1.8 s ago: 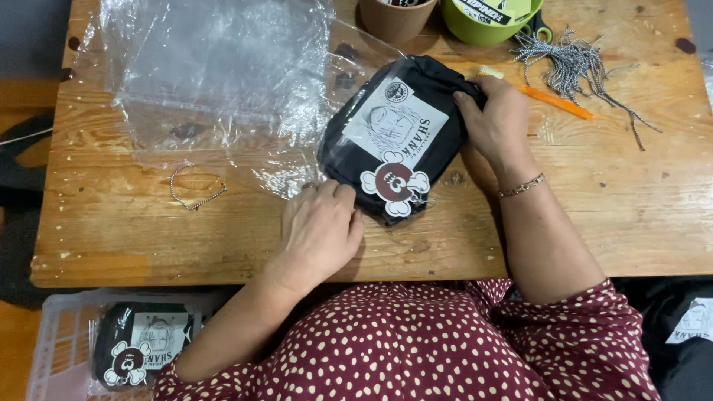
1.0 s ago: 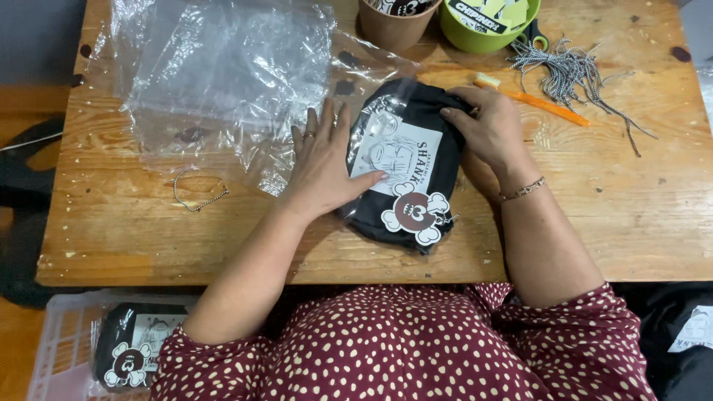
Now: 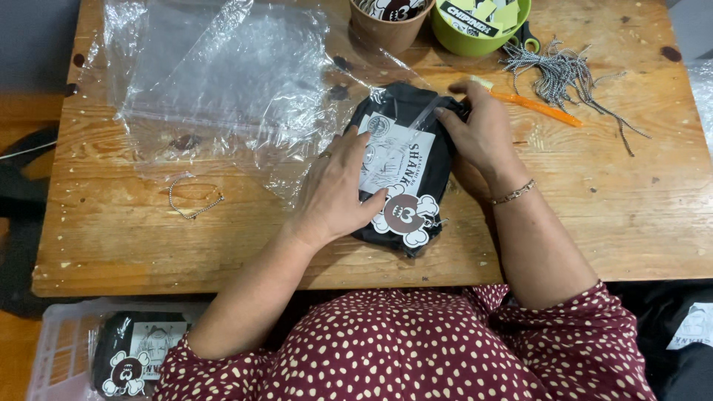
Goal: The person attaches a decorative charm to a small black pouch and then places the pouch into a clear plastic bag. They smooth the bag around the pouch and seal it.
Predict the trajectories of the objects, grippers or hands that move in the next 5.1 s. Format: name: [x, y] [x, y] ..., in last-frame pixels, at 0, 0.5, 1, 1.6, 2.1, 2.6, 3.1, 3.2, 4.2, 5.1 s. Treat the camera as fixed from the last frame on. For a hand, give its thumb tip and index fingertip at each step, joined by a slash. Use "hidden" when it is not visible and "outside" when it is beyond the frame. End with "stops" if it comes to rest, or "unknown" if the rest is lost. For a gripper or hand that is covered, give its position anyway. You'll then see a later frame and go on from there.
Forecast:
black pouch with white label: [401, 164] [401, 161] [401, 162] [399, 163] [401, 161] [399, 161] [408, 147] [411, 144] [406, 141] [406, 132]
clear plastic bag: [348, 128] [350, 127] [351, 125] [349, 126] [351, 126] [349, 127] [360, 119] [364, 119] [372, 123] [369, 122]
skull and crossbones charm: [405, 214] [410, 213] [409, 213] [412, 213] [409, 211] [410, 212] [417, 197] [424, 195] [418, 188] [420, 171]
left hand: [387, 192]/[368, 132] [364, 188]/[365, 154] [372, 191]/[359, 178] [400, 202]/[367, 166] [366, 169]/[362, 169] [370, 175]/[361, 178] [349, 195]/[345, 190] [336, 197]/[340, 194] [353, 210]/[357, 196] [360, 204]/[359, 190]
right hand: [438, 112]/[454, 83] [439, 114]/[437, 93] [438, 113]/[444, 88] [421, 104]/[442, 80] [441, 105]/[458, 86] [444, 125]/[457, 115] [457, 112]/[469, 101] [467, 108]/[474, 101] [444, 129]/[466, 119] [429, 203]/[442, 173]

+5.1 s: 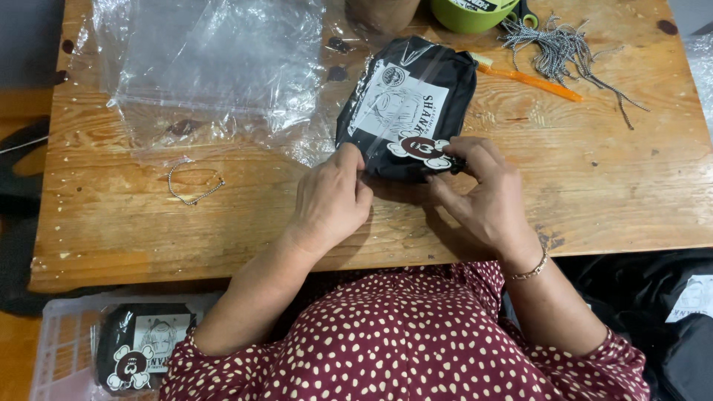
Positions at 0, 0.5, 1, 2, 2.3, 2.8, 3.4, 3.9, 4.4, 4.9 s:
black pouch with white label: [405, 109] [401, 106] [397, 105] [395, 106] [399, 109] [394, 110] [390, 111] [392, 112] [390, 114] [394, 126]
clear plastic bag: [368, 100] [365, 99] [363, 97] [359, 98] [364, 100] [359, 101] [359, 103] [359, 102] [365, 106] [370, 121]
skull and crossbones charm: [421, 148] [404, 146] [395, 152] [398, 155] [411, 156] [403, 154] [403, 155] [412, 157] [406, 158] [422, 169]
left hand: [361, 185]/[360, 170] [374, 186]/[376, 170] [374, 179]/[364, 161] [367, 172]/[362, 173] [379, 174]/[373, 173] [384, 181]/[377, 184] [400, 168]/[377, 131] [409, 150]/[396, 119] [400, 46]/[389, 43] [405, 66]/[395, 49]
right hand: [431, 180]/[443, 149] [416, 180]/[426, 151] [417, 193]/[413, 161] [428, 160]/[441, 121] [423, 149]/[467, 109] [413, 155]/[463, 109] [429, 126]/[449, 107] [441, 126]/[449, 100] [434, 133]/[446, 112] [440, 135]/[451, 115]

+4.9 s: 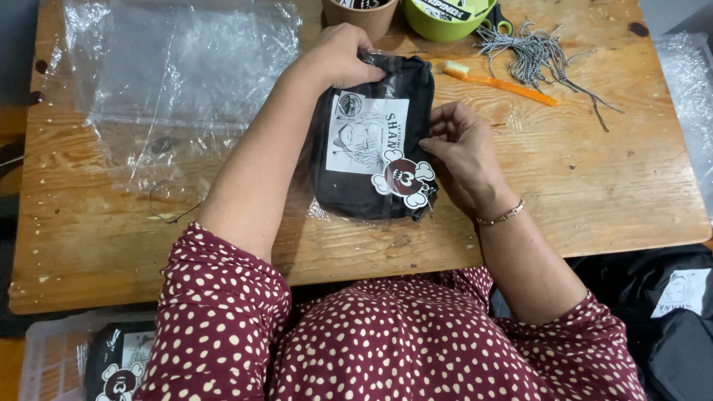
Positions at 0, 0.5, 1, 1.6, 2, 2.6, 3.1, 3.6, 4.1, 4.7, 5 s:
black pouch with white label: [373, 136] [375, 141] [371, 150] [372, 148] [368, 142] [356, 140] [349, 140] [361, 143] [355, 146] [367, 146] [360, 147]
skull and crossbones charm: [403, 177] [409, 185] [396, 193] [395, 189] [397, 189] [393, 194] [401, 193] [409, 192] [413, 196] [417, 200] [399, 198]
left hand: [381, 77]/[372, 60] [403, 60]/[359, 57] [427, 68]/[406, 75] [436, 67]/[426, 61] [402, 144]/[375, 100] [411, 154]/[383, 113] [433, 187]/[406, 138] [432, 199]/[397, 143] [441, 214]/[409, 157] [423, 214]/[405, 186] [437, 209]/[405, 164]
right hand: [419, 144]/[429, 124] [424, 149]/[433, 127] [414, 158]/[420, 138] [420, 152]/[425, 134] [417, 144]/[428, 135] [411, 144]/[424, 113] [405, 151]/[415, 134] [419, 159]/[423, 148] [409, 158]/[412, 146] [430, 162]/[421, 155] [414, 162]/[413, 155]

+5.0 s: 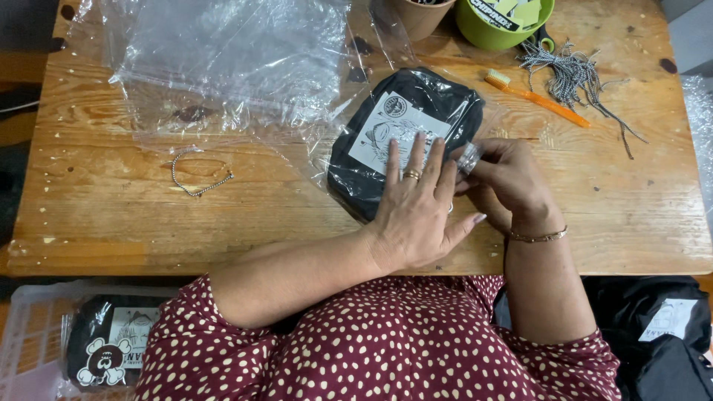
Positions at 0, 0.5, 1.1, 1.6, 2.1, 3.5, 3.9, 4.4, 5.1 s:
black pouch with white label: [402, 141] [388, 137] [373, 134] [375, 131] [416, 141] [404, 136] [403, 136] [399, 141] [393, 137]
clear plastic bag: [394, 138] [383, 134] [371, 132] [374, 130] [399, 136] stops
skull and crossbones charm: [432, 198] [403, 191] [370, 183] hidden hidden [449, 188] [449, 188] hidden hidden
left hand: [484, 213]/[449, 164] [473, 206]/[433, 151] [467, 203]/[436, 151] [431, 199]/[420, 169] [471, 201]/[444, 157] [489, 197]/[440, 140] [484, 189]/[451, 145] [474, 171]/[448, 131] [481, 189]/[468, 123]
right hand: [452, 164]/[450, 157] [431, 164]/[441, 149] [430, 154]/[443, 145] [438, 142]/[424, 153] [490, 138]/[488, 143] [475, 154]/[465, 136] [459, 147]/[456, 158] [462, 154]/[469, 150] [476, 151]/[476, 144]

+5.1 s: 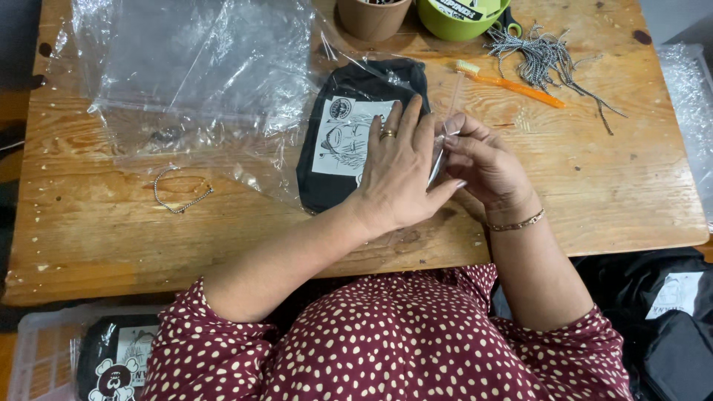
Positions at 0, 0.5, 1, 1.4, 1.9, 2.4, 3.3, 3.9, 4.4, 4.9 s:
black pouch with white label: [363, 137] [359, 136] [347, 138] [347, 137] [348, 137] [348, 138] [350, 139] [349, 139] [351, 138] [355, 142]
skull and crossbones charm: hidden [352, 185] [344, 190] [340, 188] [337, 187] [334, 192] [332, 196] stops
left hand: [455, 180]/[434, 116] [417, 179]/[416, 123] [401, 165]/[407, 123] [402, 174]/[393, 130] [399, 176]/[382, 131] [397, 177]/[384, 141] [398, 181]/[383, 137] [392, 177]/[382, 135] [395, 175]/[384, 134] [399, 169]/[381, 137]
right hand: [444, 143]/[444, 135] [432, 145]/[435, 139] [420, 160]/[420, 148] [423, 146]/[424, 117] [433, 123]/[427, 101] [427, 102]/[432, 96] [428, 106]/[439, 95] [415, 126]/[417, 122] [421, 116]/[423, 118] [432, 108]/[426, 120]

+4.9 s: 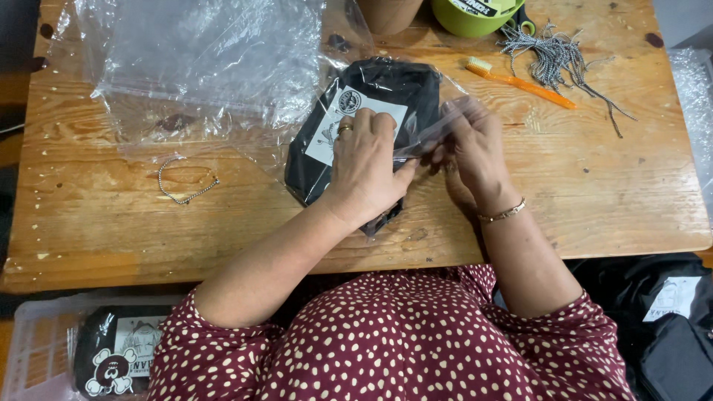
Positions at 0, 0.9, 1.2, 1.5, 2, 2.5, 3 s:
black pouch with white label: [363, 137] [355, 127] [355, 126] [355, 125] [358, 124] [366, 126] [367, 122]
left hand: [407, 166]/[391, 133] [398, 163]/[393, 143] [402, 157]/[397, 140] [400, 154]/[396, 140] [402, 152]/[399, 138] [401, 165]/[407, 146] [405, 173]/[404, 152]
right hand: [443, 105]/[436, 117] [437, 116]/[430, 121] [413, 130]/[416, 122] [410, 129]/[422, 116] [401, 145]/[416, 124] [411, 148]/[411, 156] [416, 154]/[409, 151]

